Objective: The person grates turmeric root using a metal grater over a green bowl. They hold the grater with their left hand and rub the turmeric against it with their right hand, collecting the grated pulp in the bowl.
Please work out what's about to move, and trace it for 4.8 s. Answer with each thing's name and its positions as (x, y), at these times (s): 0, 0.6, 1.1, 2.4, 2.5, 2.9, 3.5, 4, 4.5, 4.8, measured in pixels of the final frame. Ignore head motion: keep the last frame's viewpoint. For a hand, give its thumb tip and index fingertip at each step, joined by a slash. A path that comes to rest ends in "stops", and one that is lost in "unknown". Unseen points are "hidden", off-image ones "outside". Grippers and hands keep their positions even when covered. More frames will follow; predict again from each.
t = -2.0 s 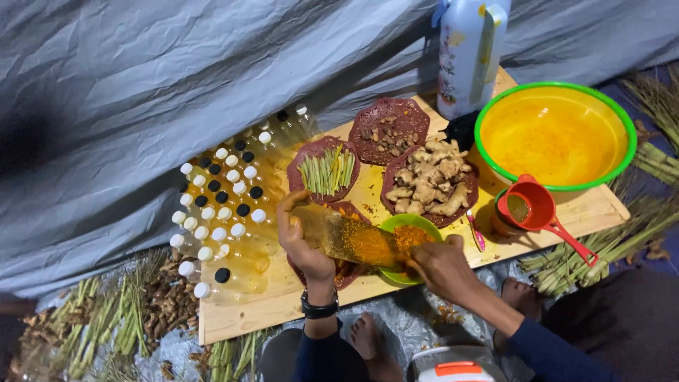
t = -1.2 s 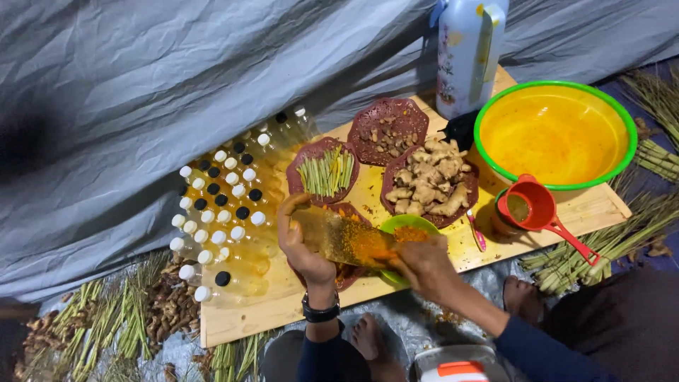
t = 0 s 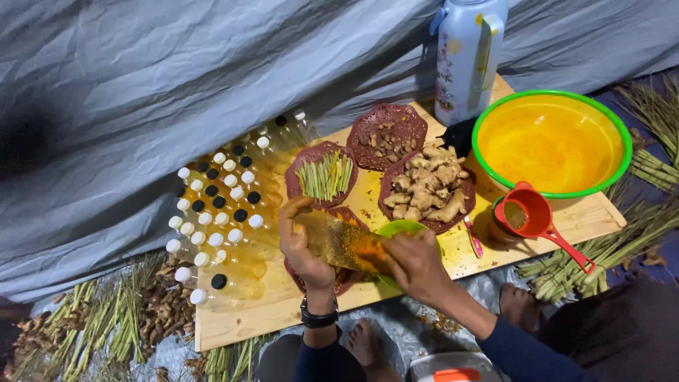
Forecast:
turmeric root piece: (368, 249) (374, 245) (365, 247) (368, 252) (384, 256) (379, 255) (385, 252) (373, 244) (362, 246) (393, 253)
right hand: (385, 259)/(380, 247) (385, 243)/(374, 237) (376, 252)/(369, 237) (378, 260)/(369, 240) (393, 267)/(387, 253) (386, 265)/(382, 253) (392, 259)/(385, 242) (382, 254)/(374, 238) (373, 260)/(362, 243) (403, 261)/(399, 250)

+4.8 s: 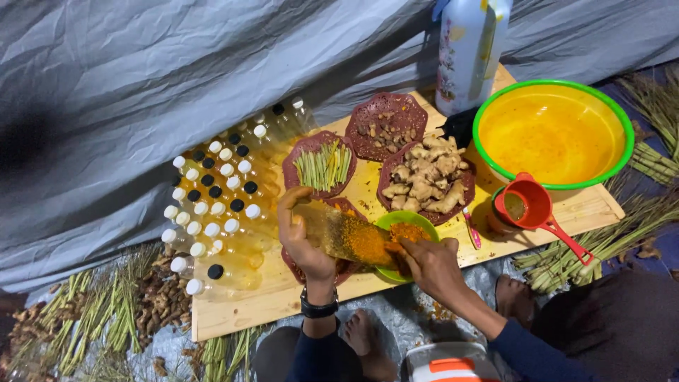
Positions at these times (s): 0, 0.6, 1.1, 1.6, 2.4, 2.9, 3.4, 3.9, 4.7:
turmeric root piece: (393, 247) (371, 237) (362, 242) (367, 242) (369, 237) (365, 240) (374, 244) stops
right hand: (403, 255)/(399, 244) (382, 248)/(373, 230) (378, 255)/(367, 237) (379, 252)/(372, 234) (377, 245)/(369, 229) (377, 250)/(367, 234) (387, 257)/(378, 239) (387, 244)/(384, 237) (392, 242)/(385, 237)

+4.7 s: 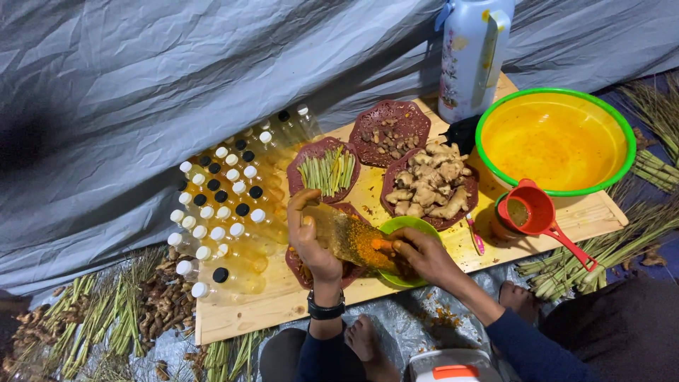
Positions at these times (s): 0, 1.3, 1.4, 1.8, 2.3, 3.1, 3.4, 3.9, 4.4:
right hand: (395, 245)/(388, 240) (384, 265)/(379, 241) (396, 265)/(391, 242) (394, 265)/(386, 246) (394, 258)/(391, 244) (394, 266)/(389, 243) (381, 260)/(370, 236) (378, 267)/(373, 241) (391, 266)/(385, 240)

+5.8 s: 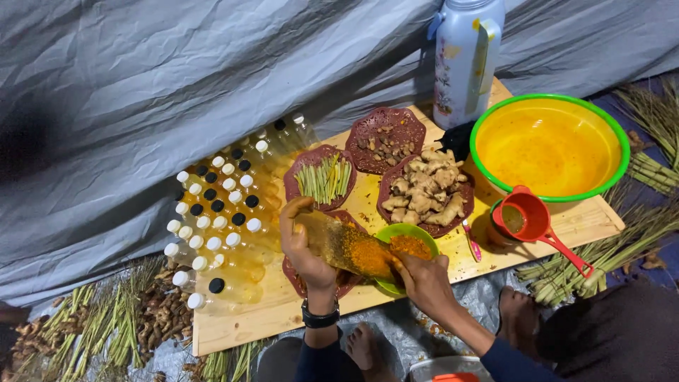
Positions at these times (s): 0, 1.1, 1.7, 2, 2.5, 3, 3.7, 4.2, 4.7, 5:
turmeric root piece: (388, 258) (375, 249) (364, 251) (372, 248) (390, 256) (373, 252) (382, 251) (374, 246) (365, 253) (380, 250)
right hand: (396, 266)/(392, 252) (388, 260)/(381, 246) (389, 273)/(374, 251) (382, 257)/(373, 241) (395, 267)/(389, 246) (390, 265)/(382, 249) (398, 262)/(388, 244) (389, 258)/(380, 237) (395, 268)/(379, 250) (397, 263)/(388, 242)

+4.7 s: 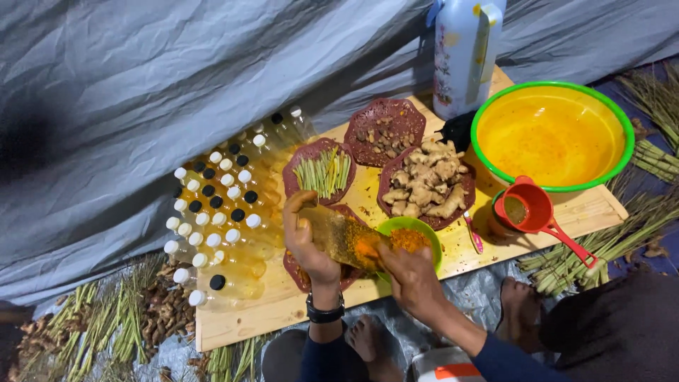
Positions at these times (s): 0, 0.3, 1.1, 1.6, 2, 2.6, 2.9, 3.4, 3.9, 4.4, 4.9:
turmeric root piece: (365, 248) (380, 246) (389, 250) (377, 243) (386, 250) (364, 245) (376, 242) (368, 240) (362, 243) (366, 246) (383, 256)
right hand: (395, 263)/(379, 246) (397, 258)/(388, 237) (406, 263)/(398, 245) (396, 256)/(386, 237) (397, 262)/(388, 242) (385, 261)/(373, 238) (392, 255)/(379, 238) (387, 257)/(374, 234) (381, 262)/(375, 235) (383, 270)/(373, 249) (399, 270)/(387, 243)

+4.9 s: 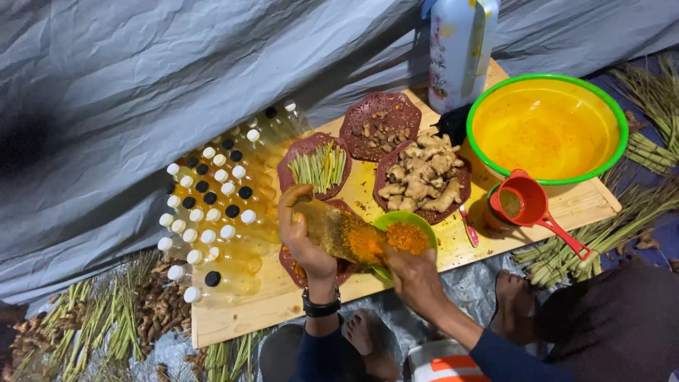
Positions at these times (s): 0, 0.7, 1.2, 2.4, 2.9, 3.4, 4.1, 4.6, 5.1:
turmeric root piece: (379, 249) (373, 237) (361, 236) (378, 238) (369, 231) (361, 226) (386, 242) stops
right hand: (395, 263)/(383, 236) (388, 249)/(377, 230) (375, 250)/(362, 230) (396, 248)/(382, 231) (383, 240)/(371, 222) (379, 236)/(364, 218) (399, 255)/(385, 235) stops

